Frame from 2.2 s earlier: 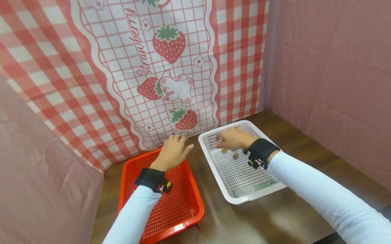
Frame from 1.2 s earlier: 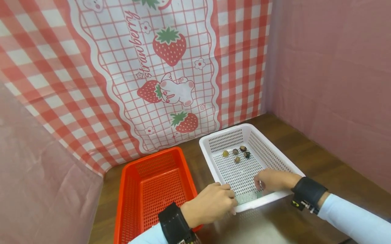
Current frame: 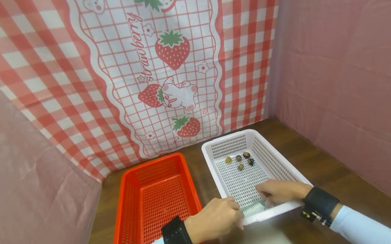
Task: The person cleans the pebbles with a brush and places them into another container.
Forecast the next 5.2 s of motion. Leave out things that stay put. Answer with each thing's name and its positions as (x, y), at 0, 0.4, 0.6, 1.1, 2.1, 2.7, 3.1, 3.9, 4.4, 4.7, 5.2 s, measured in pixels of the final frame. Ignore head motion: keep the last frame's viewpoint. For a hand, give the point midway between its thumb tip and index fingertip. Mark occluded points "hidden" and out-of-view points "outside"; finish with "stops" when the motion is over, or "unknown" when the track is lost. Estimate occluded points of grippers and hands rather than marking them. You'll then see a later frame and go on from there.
green scrub brush: (257, 206) (252, 179) (253, 169) (267, 155) (270, 154) (271, 154) (270, 154) (260, 151) (257, 154) stops
tan brown pebble: (241, 167) (241, 167) (241, 167) (241, 167) hidden hidden hidden (243, 161) (242, 163) (244, 165) (243, 156)
left hand: (245, 223) (244, 223) (247, 215) (241, 165) (252, 157) (250, 162) (251, 165) (249, 163) (249, 165) (251, 166) (248, 156)
right hand: (267, 201) (263, 187) (264, 175) (276, 163) (279, 165) (279, 165) (279, 165) (270, 162) (266, 166) (267, 167) (262, 167)

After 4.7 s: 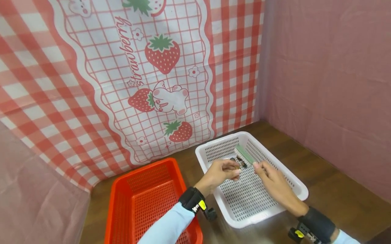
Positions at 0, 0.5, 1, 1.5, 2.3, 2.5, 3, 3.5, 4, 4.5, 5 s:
green scrub brush: (247, 157) (246, 157) (243, 160) (245, 159) (242, 160) stops
tan brown pebble: (237, 167) (236, 158) (234, 156) (235, 156) (235, 159) (232, 155) (235, 160) (232, 155) (236, 164) (230, 154) (235, 161)
left hand: (243, 168) (240, 159) (241, 157) (241, 156) (240, 157) (238, 156) (240, 158) (238, 158) (242, 164) (237, 156) (240, 160)
right hand: (259, 169) (255, 170) (249, 171) (250, 174) (246, 171) (246, 173) (246, 172) (247, 176) stops

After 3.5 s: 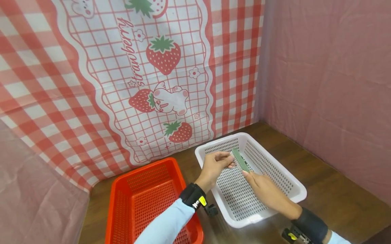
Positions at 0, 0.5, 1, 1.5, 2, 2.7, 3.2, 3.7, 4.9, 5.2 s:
tan brown pebble: (232, 155) (236, 164) (230, 155) (235, 161) (231, 157) (229, 155) (224, 153) (227, 154) (231, 159) (227, 155)
left hand: (238, 158) (241, 164) (237, 156) (239, 160) (237, 159) (236, 156) (230, 153) (233, 153) (237, 158) (231, 155)

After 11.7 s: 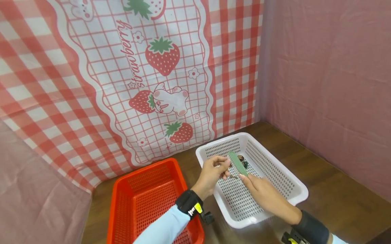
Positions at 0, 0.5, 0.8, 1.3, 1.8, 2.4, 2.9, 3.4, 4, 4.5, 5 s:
tan brown pebble: (230, 163) (235, 164) (234, 161) (238, 165) (231, 158) (227, 158) (187, 162) (176, 166) (172, 175) hidden hidden
left hand: (235, 162) (235, 160) (233, 159) (238, 163) (235, 159) (225, 156) (187, 161) (178, 167) (176, 177) (170, 183) (167, 186)

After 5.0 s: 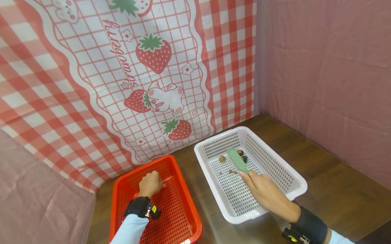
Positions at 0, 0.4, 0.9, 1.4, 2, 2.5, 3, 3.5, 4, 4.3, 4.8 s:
green scrub brush: (239, 163) (239, 163) (239, 163) (239, 162) (239, 162) (240, 162) (246, 159) stops
left hand: (167, 184) (162, 187) (158, 188) (153, 185) (152, 185) (153, 185) (188, 156) (227, 145) (228, 155) (231, 151) (228, 156)

